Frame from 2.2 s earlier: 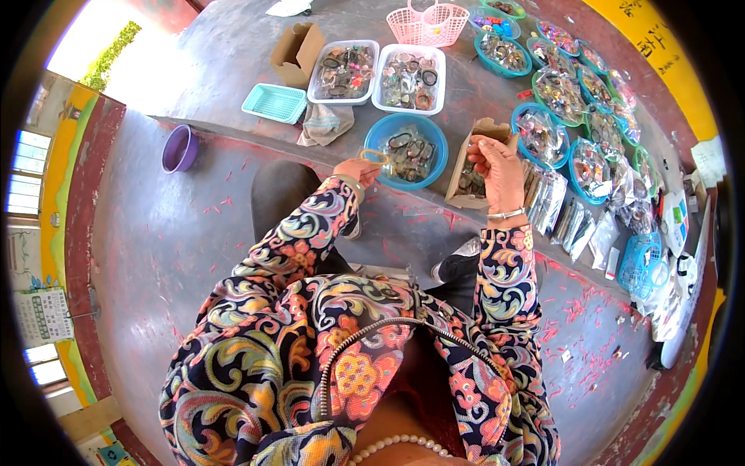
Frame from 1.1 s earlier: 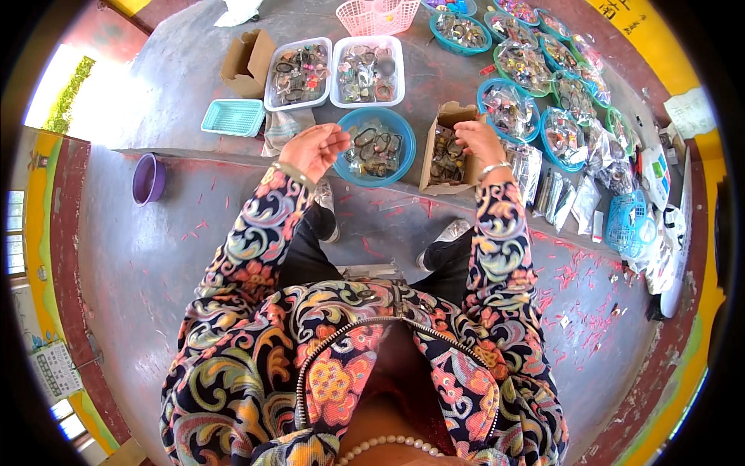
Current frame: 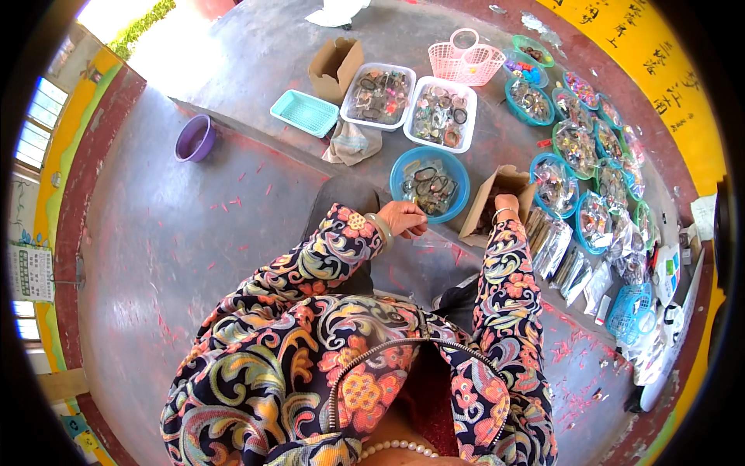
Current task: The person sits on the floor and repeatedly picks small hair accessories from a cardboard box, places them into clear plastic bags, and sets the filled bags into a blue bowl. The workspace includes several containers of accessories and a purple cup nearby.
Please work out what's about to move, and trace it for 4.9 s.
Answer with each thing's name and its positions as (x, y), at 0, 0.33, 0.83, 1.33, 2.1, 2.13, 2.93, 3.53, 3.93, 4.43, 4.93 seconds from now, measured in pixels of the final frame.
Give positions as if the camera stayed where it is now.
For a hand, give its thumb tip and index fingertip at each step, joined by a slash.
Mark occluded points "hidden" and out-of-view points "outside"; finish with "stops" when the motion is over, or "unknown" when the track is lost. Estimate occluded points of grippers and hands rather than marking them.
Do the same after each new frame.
bagged black hair tie with yellow bead: hidden hidden (433, 206) (431, 209) (423, 194) (424, 194) (416, 197) (418, 196) (427, 202) stops
left hand: (423, 217)/(424, 221) (420, 217)/(421, 220) (421, 195)/(425, 203) (424, 210)/(426, 210) (416, 198)/(416, 201) (417, 198)/(417, 201) (415, 199)/(415, 199) (417, 204)/(417, 191) (419, 198)/(418, 193) (419, 199)/(416, 200) (418, 198)/(419, 199)
right hand: (503, 194)/(505, 195) (510, 191)/(510, 196) (450, 204)/(446, 203) (429, 209)/(428, 205) (432, 201)/(430, 200) (432, 201)/(431, 200) (422, 208)/(421, 207) (423, 197)/(422, 194) (433, 199)/(431, 197) stops

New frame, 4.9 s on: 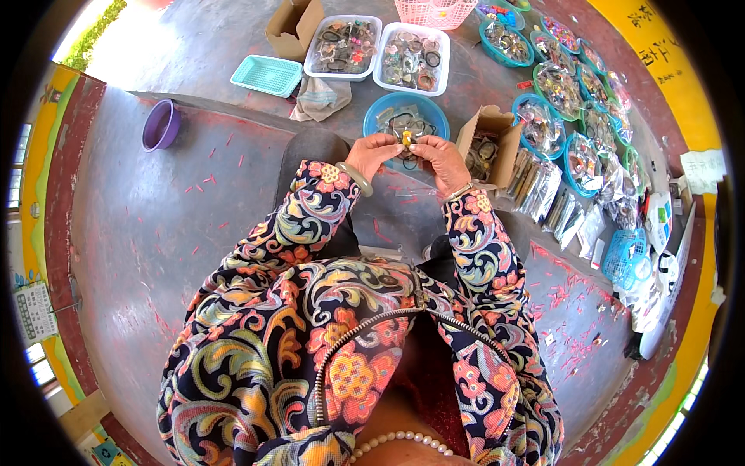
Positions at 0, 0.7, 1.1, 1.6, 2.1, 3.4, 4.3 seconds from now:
bagged black hair tie with yellow bead: (406, 148) (405, 152) (402, 152) (403, 151) (405, 153) (392, 141) (432, 139)
left hand: (397, 146)/(399, 147) (399, 145)/(400, 146) (397, 146)/(399, 142) (400, 150)/(403, 146) (401, 153)/(401, 154) (389, 140)/(388, 137) (428, 117)/(433, 121)
right hand: (415, 147)/(413, 146) (409, 148)/(405, 148) (415, 142)/(412, 146) (415, 142)/(412, 145) (412, 145)/(411, 145) (478, 128)/(469, 126) (490, 141)/(491, 143)

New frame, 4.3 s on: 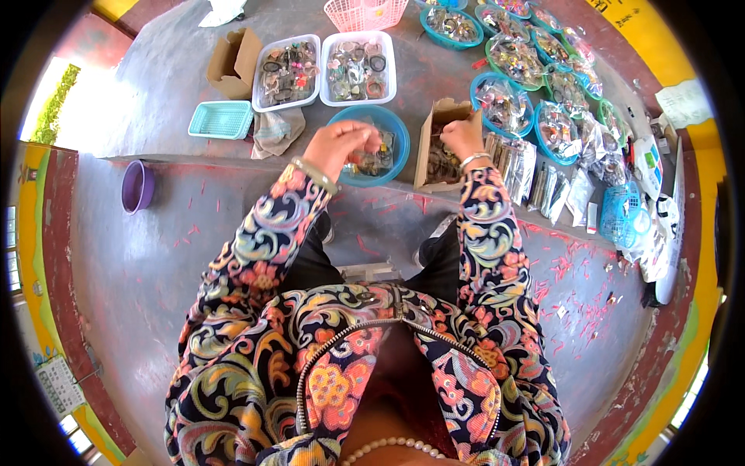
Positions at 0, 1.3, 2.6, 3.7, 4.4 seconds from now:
bagged dark hair tie with pale yellow flower charm: hidden hidden (377, 162) (371, 144) (364, 140)
left hand: (366, 132)/(374, 134) (353, 149)/(358, 153) (365, 163)/(368, 162) (340, 135)/(344, 141) (341, 133)/(346, 135)
right hand: (446, 134)/(448, 136) (459, 129)/(461, 132) (389, 144)/(386, 145) (399, 140)/(398, 143) (387, 146)/(386, 148)

